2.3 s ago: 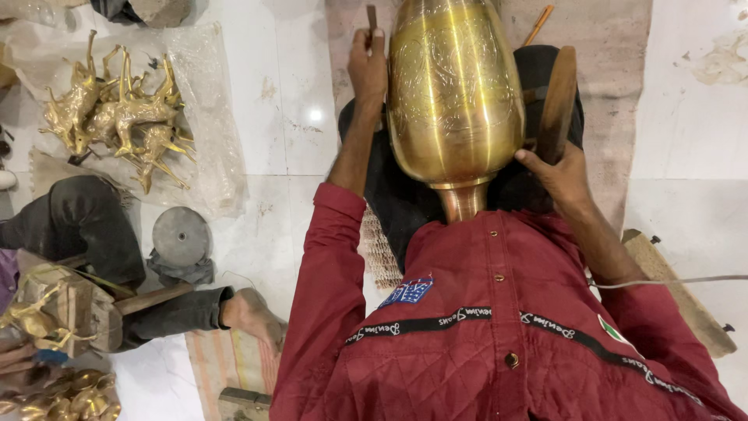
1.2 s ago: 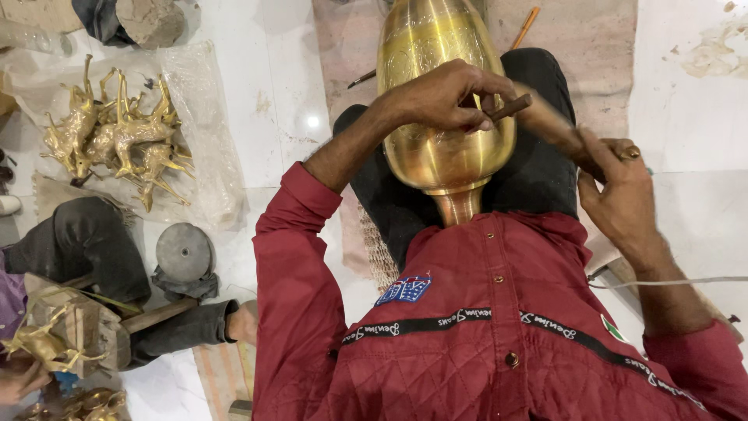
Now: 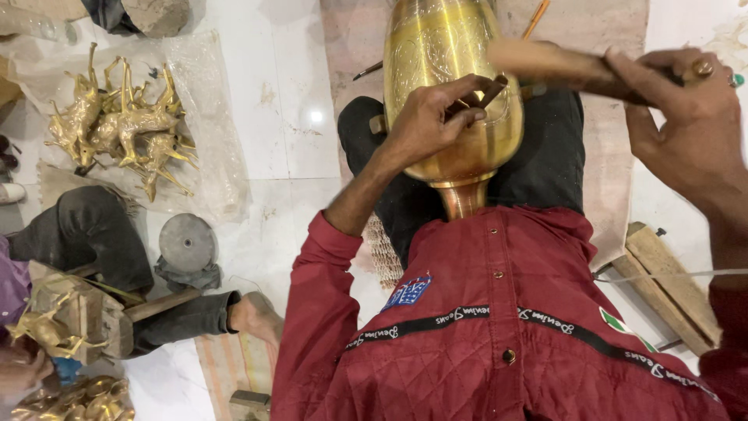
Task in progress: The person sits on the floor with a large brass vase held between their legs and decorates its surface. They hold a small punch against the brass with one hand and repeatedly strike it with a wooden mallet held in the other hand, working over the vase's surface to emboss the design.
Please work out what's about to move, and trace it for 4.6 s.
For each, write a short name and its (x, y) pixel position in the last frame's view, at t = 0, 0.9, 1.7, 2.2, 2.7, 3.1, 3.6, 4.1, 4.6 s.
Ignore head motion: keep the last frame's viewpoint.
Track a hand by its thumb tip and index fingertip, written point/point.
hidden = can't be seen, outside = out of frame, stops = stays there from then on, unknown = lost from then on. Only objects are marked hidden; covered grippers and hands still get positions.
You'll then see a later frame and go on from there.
small metal punch: (489, 96) (482, 90) (505, 69) (540, 53) (571, 64) (573, 66) (554, 84) (517, 79) (517, 76)
wooden mallet: (584, 72) (608, 17) (662, 22) (682, 12) (671, 77) (603, 122) (719, 94) (594, 118) (648, 72)
left hand: (480, 115)/(490, 85) (486, 105)/(482, 82) (517, 87)/(507, 49) (530, 75)/(540, 24) (553, 76)/(598, 34) (544, 77)/(604, 42) (529, 92)/(578, 59) (504, 95)/(538, 57) (497, 88)/(532, 54)
right hand: (637, 101)/(614, 55) (670, 43)/outside (736, 55)/(694, 9) outside (691, 140)/(723, 77) (613, 176)/(630, 118) (668, 151)/(734, 90) (612, 170)/(622, 115) (640, 127)/(672, 67)

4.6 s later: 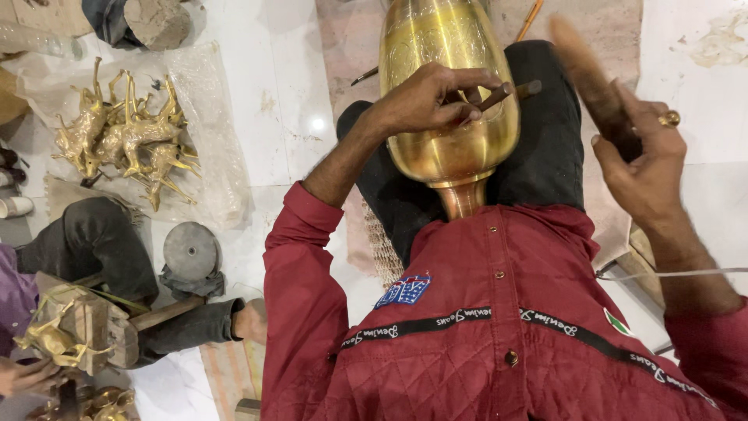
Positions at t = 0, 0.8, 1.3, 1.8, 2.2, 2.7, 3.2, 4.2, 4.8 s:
small metal punch: (489, 102) (494, 101) (482, 90) (471, 88) (470, 96) (465, 102) (479, 100) (539, 97) (536, 109)
wooden mallet: (598, 94) (575, 78) (581, 48) (564, 30) (592, 1) (605, 38) (587, 28) (613, 119) (664, 117)
left hand: (473, 112)/(499, 83) (485, 113)/(509, 83) (477, 108)/(477, 74) (473, 108)/(468, 73) (476, 112)/(468, 80) (480, 107)/(464, 83) (487, 112)/(479, 85) (524, 105)/(561, 77) (509, 111)/(553, 89)
right hand: (598, 140)/(616, 90) (623, 114)/(611, 73) (638, 65)/(608, 27) (638, 47)/(590, 13) (639, 43)/(601, 10) (662, 60)/(615, 20) (658, 63)/(624, 21) (633, 171)/(645, 122) (627, 172)/(674, 124)

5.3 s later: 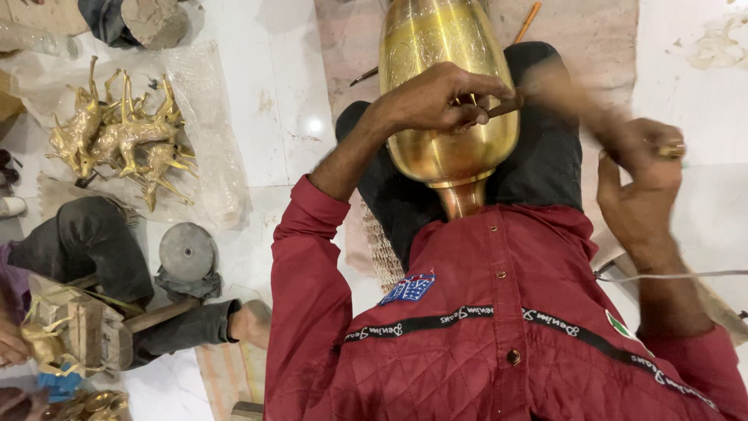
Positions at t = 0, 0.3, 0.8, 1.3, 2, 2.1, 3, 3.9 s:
small metal punch: (499, 109) (462, 88) (461, 102) (462, 108) (448, 94) (443, 94) (418, 111) (447, 101)
wooden mallet: (590, 115) (545, 129) (543, 104) (548, 79) (525, 49) (547, 27) (499, 53) (520, 54)
left hand: (476, 110)/(512, 89) (459, 109)/(474, 72) (453, 120)/(470, 89) (454, 119)/(474, 86) (445, 114)/(443, 79) (442, 114)/(441, 78) (428, 118)/(410, 98) (451, 117)/(441, 86)
right hand: (608, 159)/(605, 125) (576, 173)/(568, 133) (582, 138)/(568, 104) (601, 98)/(574, 65) (590, 58)/(544, 32) (563, 58)/outside (555, 60)/(502, 37) (594, 63)/(539, 33)

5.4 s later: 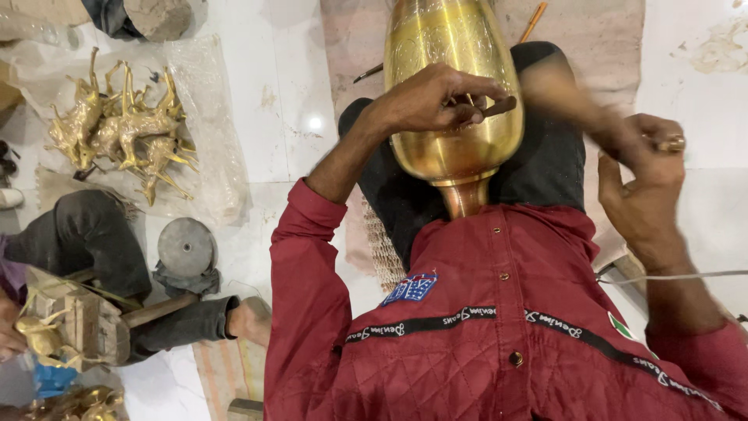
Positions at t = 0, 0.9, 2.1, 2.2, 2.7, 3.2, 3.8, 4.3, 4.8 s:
small metal punch: (494, 109) (422, 69) (433, 200) (436, 203) (434, 198) (433, 198) (434, 202) (423, 204) (416, 200)
left hand: (465, 111)/(507, 92) (437, 72)/(442, 36) (476, 199)/(431, 179) (479, 200)/(435, 182) (471, 193)/(439, 173) (461, 192)/(443, 176) (458, 197)/(440, 180) (452, 194)/(424, 187) (442, 191)/(421, 179)
right hand: (610, 155)/(616, 122) (601, 160)/(608, 115) outside outside outside outside outside/(455, 3) outside/(461, 2) outside/(454, 8)

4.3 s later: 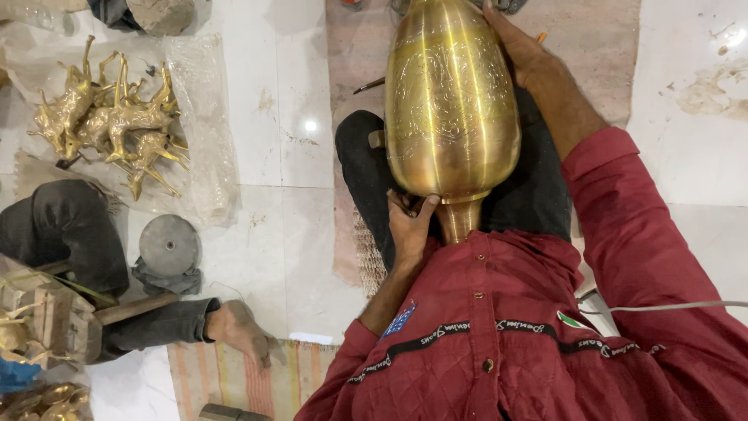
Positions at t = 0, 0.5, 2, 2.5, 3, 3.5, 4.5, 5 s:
large brass vase: (451, 103) (448, 105) (439, 85) stops
small metal punch: (408, 205) (401, 200) (471, 115) (472, 108) (454, 93) (419, 86) outside outside
wooden mallet: hidden hidden (565, 127) (568, 78) (551, 45) outside outside outside
left hand: (436, 197)/(410, 188) (427, 194)/(408, 181) (464, 134)/(477, 100) (465, 125)/(475, 96) (453, 113)/(452, 81) (427, 99)/(411, 71) (410, 10)/outside outside
right hand: outside/(460, 12) (476, 6)/(454, 18) (575, 166)/(594, 133) (571, 121)/(575, 68) (564, 78)/(542, 40) (549, 27)/outside outside outside

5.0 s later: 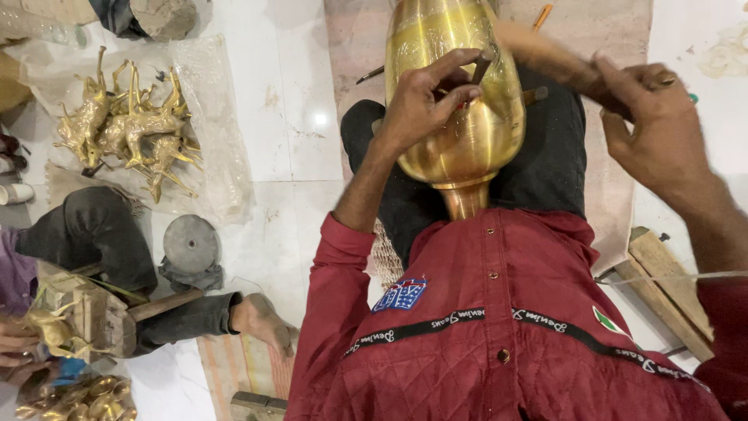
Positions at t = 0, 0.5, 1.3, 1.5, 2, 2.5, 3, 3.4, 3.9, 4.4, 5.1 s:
small metal punch: (478, 74) (482, 43) outside outside (437, 6) (447, 16) (424, 18) (409, 48) (436, 56) (473, 104) (460, 106)
wooden mallet: (573, 70) (637, 4) outside outside outside outside outside outside outside (542, 84) (515, 84)
left hand: (475, 94)/(481, 55) (475, 68)/(488, 19) outside outside (430, 33)/outside (437, 38)/outside (424, 41)/outside (421, 66)/(405, 35) (437, 79)/(430, 40) (465, 121)/(475, 86) (452, 123)/(458, 92)
right hand: (614, 114)/(596, 66) (608, 56)/outside outside outside (617, 19)/outside outside outside outside (616, 2)/outside (595, 117)/(579, 72) (555, 110)/(532, 66)

